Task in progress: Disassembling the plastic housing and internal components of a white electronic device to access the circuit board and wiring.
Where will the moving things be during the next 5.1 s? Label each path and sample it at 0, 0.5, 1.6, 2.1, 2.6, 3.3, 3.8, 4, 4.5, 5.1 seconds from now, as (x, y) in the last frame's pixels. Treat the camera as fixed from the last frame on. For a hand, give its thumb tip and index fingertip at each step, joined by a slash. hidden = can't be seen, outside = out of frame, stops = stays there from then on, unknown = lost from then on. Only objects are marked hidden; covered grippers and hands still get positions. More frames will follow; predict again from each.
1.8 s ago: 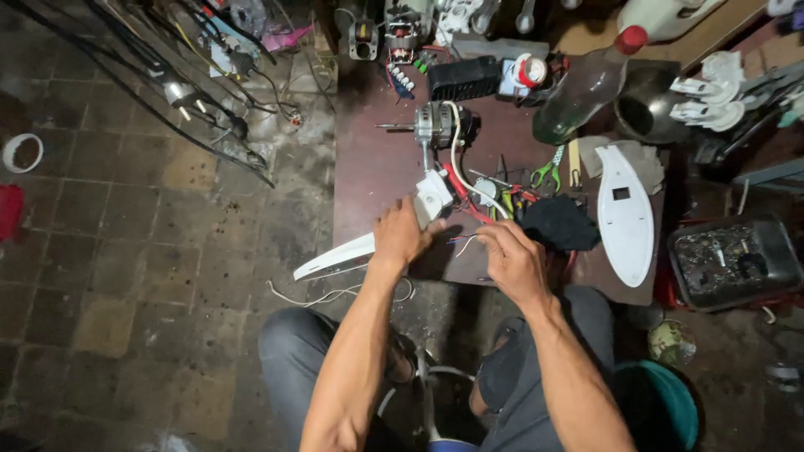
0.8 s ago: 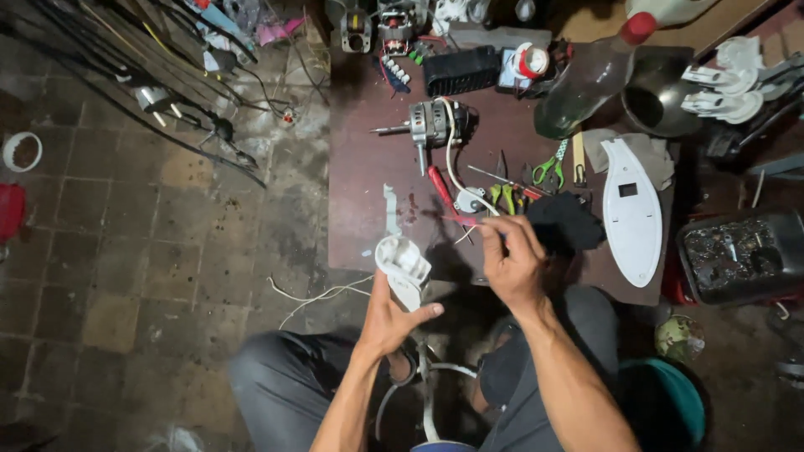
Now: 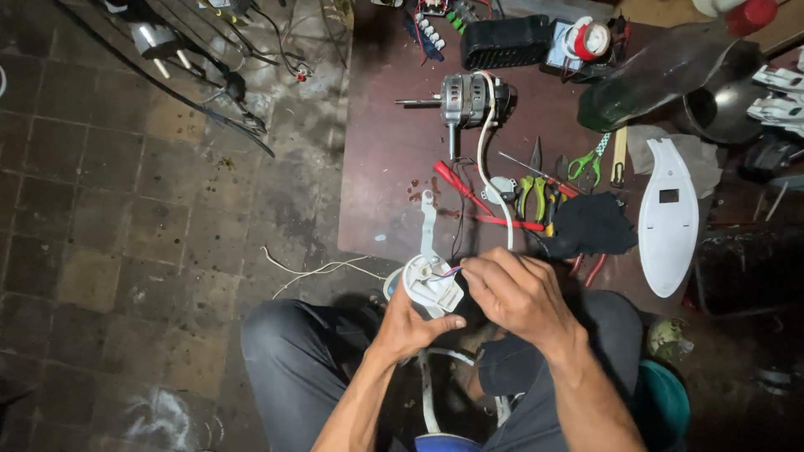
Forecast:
white plastic fan housing with circuit board: (432, 285) (433, 287) (432, 272) (433, 260) (428, 264) (426, 264) (431, 279) (432, 279) (394, 278) (399, 292)
white sleeved cable with coloured wire ends: (505, 213) (501, 217) (502, 211) (505, 215) (500, 210) (500, 207) (506, 206) (509, 205) (490, 200) (495, 203)
left hand: (464, 321)/(436, 271) (470, 328)/(450, 277) (460, 319)/(441, 249) (461, 305)/(444, 235) (455, 307)/(442, 241) (455, 312)/(447, 239) (455, 327)/(435, 254) (459, 323)/(433, 254) (462, 295)/(432, 272) (469, 297)/(445, 253)
right hand: (466, 271)/(462, 268) (461, 277)/(461, 273) (472, 279)/(454, 269) (474, 272)/(459, 258) (477, 280)/(446, 275) (476, 281)/(438, 261) (471, 299)/(457, 281) (490, 283)/(467, 272) (497, 273)/(513, 278) (515, 268)/(530, 282)

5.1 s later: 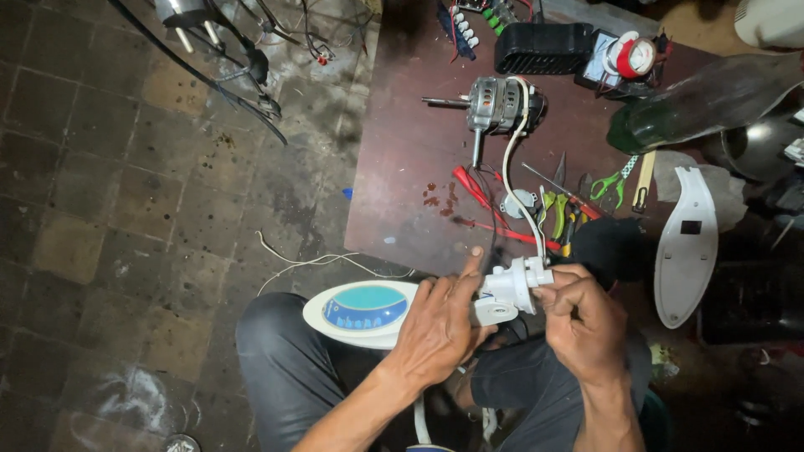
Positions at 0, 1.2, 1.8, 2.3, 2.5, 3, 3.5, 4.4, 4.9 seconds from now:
white plastic fan housing with circuit board: (421, 309) (413, 317) (401, 345) (393, 349) (392, 349) (393, 348) (394, 347) (396, 345) (396, 340)
white sleeved cable with coloured wire ends: (530, 223) (535, 225) (522, 221) (516, 218) (516, 218) (521, 220) (521, 219) (524, 210) (541, 196)
left hand: (492, 320)/(477, 274) (484, 327)/(462, 286) (484, 336)/(462, 304) (477, 342)/(444, 319) (475, 341)/(447, 322) (478, 337)/(458, 312) (480, 336)/(468, 303) (488, 338)/(464, 299) (482, 321)/(457, 288)
right hand: (545, 295)/(562, 313) (544, 307)/(524, 277) (528, 291)/(521, 290) (532, 287)/(527, 297) (539, 291)/(527, 295) (538, 291)/(529, 296) (529, 298)/(520, 295) (524, 296)/(529, 286) (540, 253)/(517, 256)

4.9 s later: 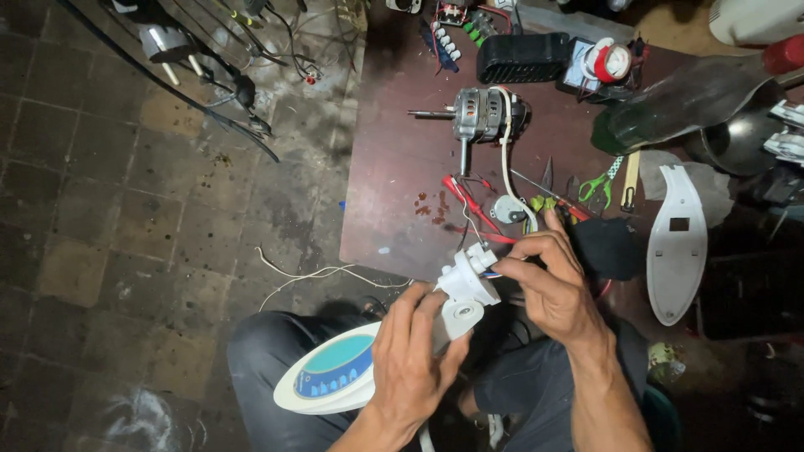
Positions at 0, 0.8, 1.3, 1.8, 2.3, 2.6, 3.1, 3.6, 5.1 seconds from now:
white plastic fan housing with circuit board: (383, 352) (383, 348) (388, 342) (387, 339) (390, 339) (390, 337) (385, 340) (387, 338) (445, 302)
white sleeved cable with coloured wire ends: (519, 205) (503, 204) (508, 187) (510, 184) (522, 181) (514, 181) stops
left hand: (466, 329)/(441, 298) (470, 324)/(444, 292) (471, 319)/(446, 276) (469, 309)/(444, 265) (469, 307)/(440, 265) (470, 306)/(441, 271) (458, 305)/(431, 282) (456, 296)/(441, 288) (477, 271)/(462, 252)
right hand: (521, 260)/(499, 263) (491, 270)/(486, 271) (492, 247)/(485, 262) (484, 243)/(477, 243) (496, 232)/(478, 243) (483, 245)/(478, 241) (497, 233)/(480, 247) (484, 242)/(486, 244) (497, 213)/(487, 208)

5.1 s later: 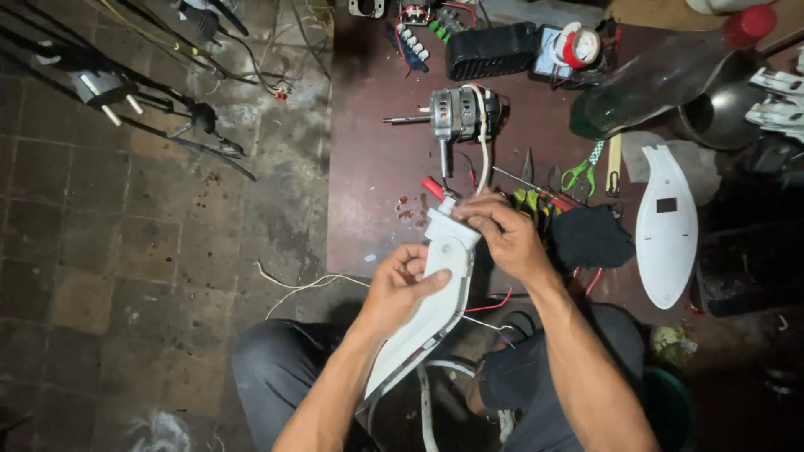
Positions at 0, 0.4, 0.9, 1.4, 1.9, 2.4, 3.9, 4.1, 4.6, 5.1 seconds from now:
white plastic fan housing with circuit board: (425, 308) (426, 321) (436, 342) (430, 339) (428, 338) (427, 334) (429, 340) (426, 343) (422, 342) (419, 328)
white sleeved cable with coloured wire ends: (484, 180) (484, 189) (459, 299) (469, 293) (438, 298) (436, 299) (438, 298) (442, 300) (465, 284) (462, 285)
left hand: (453, 275)/(439, 256) (433, 257)/(434, 248) (433, 257)/(445, 259) (429, 249)/(448, 248) (441, 241)/(448, 249) (437, 237)/(445, 247) (434, 235)/(449, 246) (433, 240)/(449, 251) stops
right hand: (467, 215)/(457, 211) (459, 319)/(469, 286) (471, 324)/(479, 314) (501, 327)/(499, 315) (449, 323)/(434, 339) (449, 320)/(439, 337) (450, 315)/(436, 312) (459, 321)/(447, 318) (512, 273)/(505, 268) (507, 292)/(507, 288)

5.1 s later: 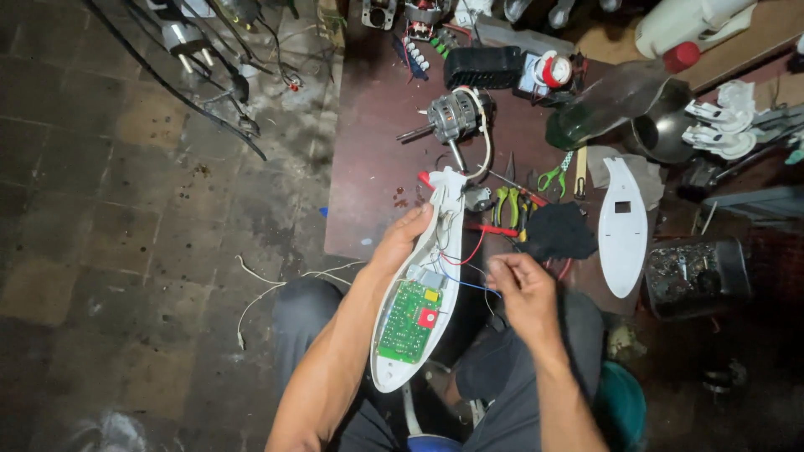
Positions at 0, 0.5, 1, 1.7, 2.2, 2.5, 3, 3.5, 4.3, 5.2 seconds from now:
white plastic fan housing with circuit board: (422, 286) (422, 286) (420, 284) (422, 278) (423, 278) (425, 281) (433, 281) (433, 275) (442, 268) (451, 277)
white sleeved cable with coloured wire ends: (455, 261) (453, 260) (453, 260) (457, 260) (452, 263) (457, 259) (459, 272) (452, 285) (459, 300) (486, 298)
left hand: (437, 209)/(442, 221) (436, 215)/(441, 222) (431, 214)/(438, 224) (437, 212)/(441, 220) (436, 210)/(438, 217) (440, 212)/(442, 218) (450, 216)/(453, 220) (450, 218)/(452, 214) (464, 225)/(459, 212) (467, 211)/(469, 209)
right hand: (495, 264)/(495, 262) (463, 276)/(465, 271) (539, 221)/(538, 211) (446, 276)/(467, 256) (449, 290)/(443, 260) (470, 284)/(466, 269) (458, 305)/(454, 295) (447, 327)/(445, 321) (454, 364)/(453, 359) (582, 279)/(583, 259)

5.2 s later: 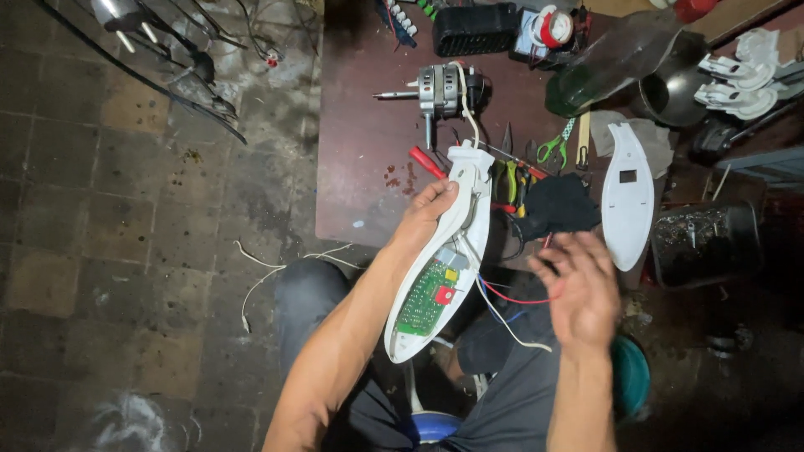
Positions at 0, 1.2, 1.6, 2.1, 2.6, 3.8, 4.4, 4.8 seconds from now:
white plastic fan housing with circuit board: (443, 257) (433, 263) (431, 255) (429, 249) (433, 249) (434, 248) (425, 247) (423, 247)
white sleeved cable with coloured wire ends: (480, 279) (457, 291) (452, 285) (450, 278) (454, 278) (467, 259) (466, 253) (471, 253)
left hand: (458, 187)/(462, 184) (415, 254)/(432, 246) (410, 240)/(430, 243) (407, 239)/(428, 235) (408, 240)/(429, 233) (405, 246)/(430, 227) (392, 240)/(421, 222) (390, 239)/(414, 219)
right hand: (582, 256)/(583, 235) (473, 282)/(464, 275) (465, 295)/(468, 278) (450, 293)/(459, 280) (455, 290)/(459, 286) (481, 287)/(468, 285) (523, 294)/(501, 283) (543, 289)/(524, 289)

